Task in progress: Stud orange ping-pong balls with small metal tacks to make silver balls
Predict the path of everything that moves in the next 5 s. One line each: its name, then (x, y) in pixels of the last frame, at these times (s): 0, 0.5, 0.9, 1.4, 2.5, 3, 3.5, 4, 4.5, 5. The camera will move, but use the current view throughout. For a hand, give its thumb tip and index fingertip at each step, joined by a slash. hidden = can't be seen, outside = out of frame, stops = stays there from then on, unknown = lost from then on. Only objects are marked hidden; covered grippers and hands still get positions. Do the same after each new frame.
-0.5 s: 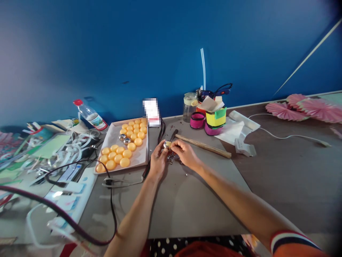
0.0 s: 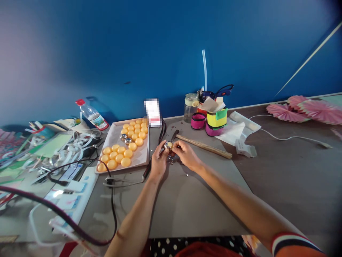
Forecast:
right hand: (172, 148)/(174, 150) (174, 145)/(173, 147) (175, 155)/(172, 153) (176, 149)/(173, 151) (172, 147)/(172, 148) (172, 148)/(175, 148) (174, 145)/(174, 147) (176, 154)/(175, 154) (176, 149)/(173, 151) (176, 146)/(175, 145)

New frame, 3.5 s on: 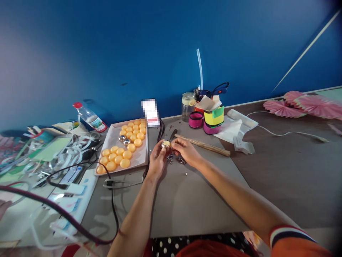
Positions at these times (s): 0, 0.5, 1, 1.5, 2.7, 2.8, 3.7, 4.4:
right hand: (172, 144)/(172, 147) (175, 153)/(174, 154) (174, 149)/(172, 150) (174, 145)/(173, 145) (171, 148)/(174, 148) (171, 147)/(173, 147) (176, 150)/(175, 148) (172, 147)/(173, 147)

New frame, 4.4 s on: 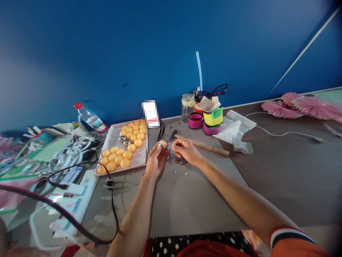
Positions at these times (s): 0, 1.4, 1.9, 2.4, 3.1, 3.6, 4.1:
right hand: (172, 147)/(173, 148) (171, 149)/(172, 151) (172, 150)/(173, 151) (171, 146)/(173, 149) (176, 151)/(176, 154) (180, 151)/(178, 152) (176, 149)/(177, 149)

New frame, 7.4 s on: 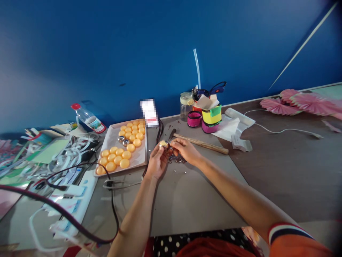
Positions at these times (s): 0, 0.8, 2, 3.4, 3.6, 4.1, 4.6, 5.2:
left hand: (164, 147)/(165, 143) (162, 146)/(162, 142) (163, 146)/(162, 141) (165, 147)/(164, 141) (161, 146)/(160, 140) stops
right hand: (172, 143)/(171, 147) (172, 153)/(172, 155) (169, 148)/(170, 148) (169, 145)/(171, 147) (177, 141)/(176, 142) (178, 147)/(175, 141) (178, 149)/(176, 151) (175, 143)/(172, 143)

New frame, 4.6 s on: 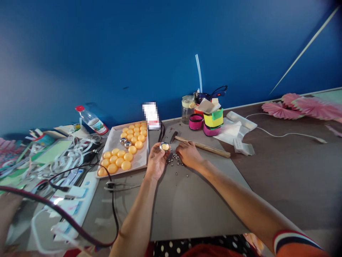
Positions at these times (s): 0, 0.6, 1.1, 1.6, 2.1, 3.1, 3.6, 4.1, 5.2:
right hand: (179, 152)/(178, 154) (177, 146)/(174, 146) (173, 148)/(172, 148) (172, 149)/(171, 150) (171, 150)/(171, 151) (175, 155)/(175, 156) (178, 151)/(175, 152) (174, 149)/(176, 149) (171, 150)/(171, 151)

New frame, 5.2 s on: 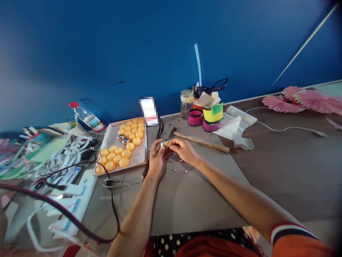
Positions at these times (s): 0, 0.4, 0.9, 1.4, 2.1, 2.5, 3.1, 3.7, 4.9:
right hand: (170, 147)/(169, 147) (171, 146)/(172, 146) (175, 147)/(172, 147) (175, 150)/(174, 152) (172, 145)/(170, 144) (170, 147)/(169, 148) (170, 147)/(170, 148) (171, 143)/(171, 146) (179, 149)/(178, 151)

